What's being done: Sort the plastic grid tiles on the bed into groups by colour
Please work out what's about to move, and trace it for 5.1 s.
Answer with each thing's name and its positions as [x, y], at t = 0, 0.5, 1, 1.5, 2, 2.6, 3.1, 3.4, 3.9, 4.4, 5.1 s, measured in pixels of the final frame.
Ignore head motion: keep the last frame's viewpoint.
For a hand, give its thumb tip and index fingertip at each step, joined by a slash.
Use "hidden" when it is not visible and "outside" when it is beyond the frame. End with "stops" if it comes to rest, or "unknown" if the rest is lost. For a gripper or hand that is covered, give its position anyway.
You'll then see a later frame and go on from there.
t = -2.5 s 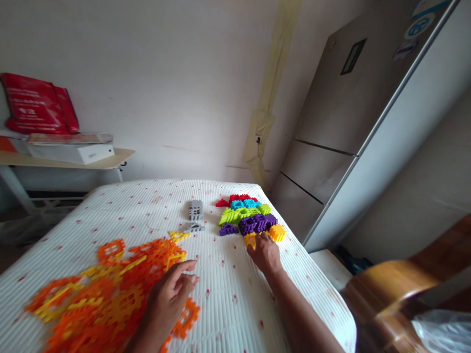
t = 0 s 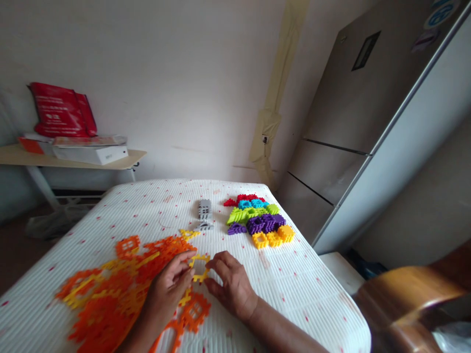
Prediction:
yellow open-frame tile: [199, 268] [218, 255] hidden hidden hidden hidden hidden hidden hidden hidden hidden
yellow arch-frame tile: [149, 259] [149, 259] [149, 259] [149, 259] [149, 259] [148, 261] [157, 248] [173, 252] [189, 260] [192, 267] [201, 279]
left hand: [195, 267]/[195, 254] [196, 265]/[193, 252] [196, 266]/[194, 253] [195, 267]/[194, 253] [192, 266]/[194, 254] [136, 269]/[144, 261] [144, 253]/[147, 250] [165, 255]/[164, 247] [176, 268]/[178, 251] [183, 269]/[180, 249] [194, 276]/[191, 285]
right hand: [207, 280]/[204, 267] [222, 268]/[223, 254] [262, 242]/[264, 238] [261, 242]/[263, 239] [256, 241]/[255, 241] [240, 258]/[241, 267] [241, 258]/[241, 266] [240, 258]/[241, 265] [241, 257]/[240, 264] [194, 285]/[196, 258] [211, 263]/[209, 274]

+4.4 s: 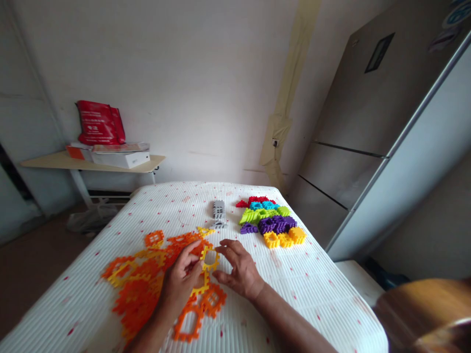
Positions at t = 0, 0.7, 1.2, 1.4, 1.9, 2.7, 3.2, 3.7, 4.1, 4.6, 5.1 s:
yellow arch-frame tile: [210, 260] [218, 271] [216, 263] [216, 264] [232, 248] hidden hidden hidden hidden hidden hidden
left hand: [203, 260]/[199, 243] [213, 266]/[210, 275] [209, 260]/[205, 274] [210, 261]/[204, 276] [212, 260]/[204, 277] [211, 261]/[205, 275] [211, 261]/[205, 275] [199, 256]/[198, 267] [156, 252]/[161, 249] [146, 257]/[144, 256] [163, 262]/[160, 253]
right hand: [213, 275]/[214, 251] [227, 256]/[225, 267] [215, 274]/[222, 259] [214, 276]/[219, 262] [236, 260]/[236, 247] [274, 241]/[276, 243] [273, 241]/[275, 241] [244, 261]/[246, 269] stops

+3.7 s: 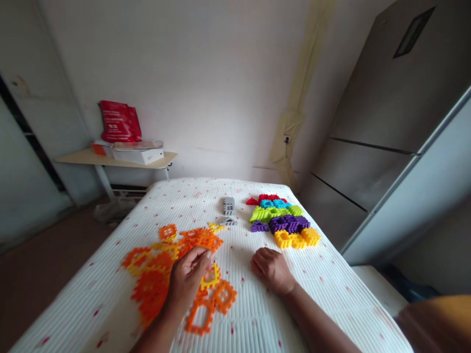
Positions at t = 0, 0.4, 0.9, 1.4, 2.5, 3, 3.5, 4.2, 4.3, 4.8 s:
yellow four-hole grid tile: hidden hidden hidden hidden [239, 263] [239, 266] [237, 258] [306, 244] stops
left hand: [210, 252]/[209, 263] [169, 245]/[174, 242] [160, 249]/[158, 249] [176, 256]/[172, 246] [233, 270]/[242, 248] [230, 265]/[230, 249] [230, 261]/[223, 248] [226, 262]/[222, 251] stops
right hand: [254, 259]/[256, 268] [253, 261]/[253, 270] [252, 260]/[252, 268] [254, 260]/[253, 268] [246, 265]/[245, 255] [245, 264]/[243, 257] [240, 276]/[240, 254] [302, 245]/[304, 243] stops

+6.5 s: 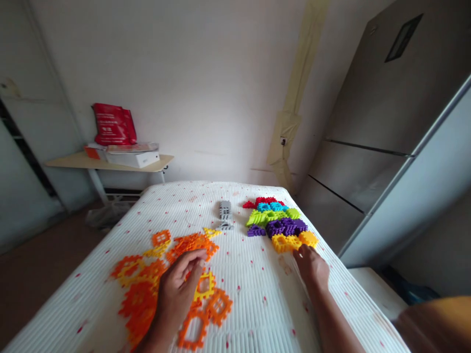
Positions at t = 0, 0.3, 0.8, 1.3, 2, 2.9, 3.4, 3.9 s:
orange four-hole grid tile: [219, 306] [219, 306] [219, 306] [219, 306] [219, 306] [222, 295] [234, 269] [235, 270]
left hand: [202, 262]/[204, 254] [136, 251]/[134, 245] [166, 273]/[173, 265] [103, 270]/[111, 263] [131, 266]/[135, 258] [126, 272]/[131, 263] [134, 335]/[139, 311] [146, 339]/[152, 304]
right hand: [297, 249]/[300, 254] [281, 252]/[283, 259] [264, 264]/[268, 273] [263, 265]/[266, 273] [262, 263]/[265, 271] [224, 308]/[224, 292] [240, 277]/[238, 266] [239, 279]/[238, 265]

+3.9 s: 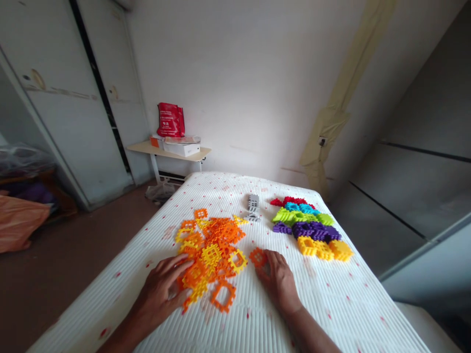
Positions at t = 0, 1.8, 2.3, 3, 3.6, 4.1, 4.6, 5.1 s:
orange four-hole grid tile: [258, 258] [349, 270] stops
orange grid tile: hidden hidden hidden hidden [232, 229] [236, 233] [245, 245] [248, 246]
yellow square-frame tile: [237, 260] [237, 260] [237, 260] [237, 258] [246, 252] [247, 253] stops
right hand: [262, 267]/[262, 254] [352, 277]/[352, 276] [318, 268]/[314, 264] [239, 264]/[240, 252] [250, 254]/[250, 247] [253, 253]/[250, 246] [252, 253]/[250, 248] [247, 260]/[251, 239]

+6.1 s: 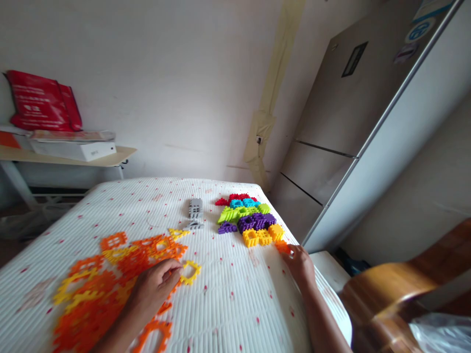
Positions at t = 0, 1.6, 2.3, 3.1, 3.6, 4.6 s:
orange grid tile: hidden hidden [95, 327] [169, 280] [191, 291] [284, 247]
left hand: [182, 270]/[182, 273] [131, 277]/[144, 259] [71, 347]/[103, 308] [144, 300]/[175, 254] [172, 300]/[197, 262] [128, 266]/[123, 246]
right hand: [286, 252]/[285, 246] [280, 252]/[279, 250] [278, 254]/[277, 251] [245, 267]/[243, 257] [195, 315]/[193, 283] [285, 251]/[287, 246]

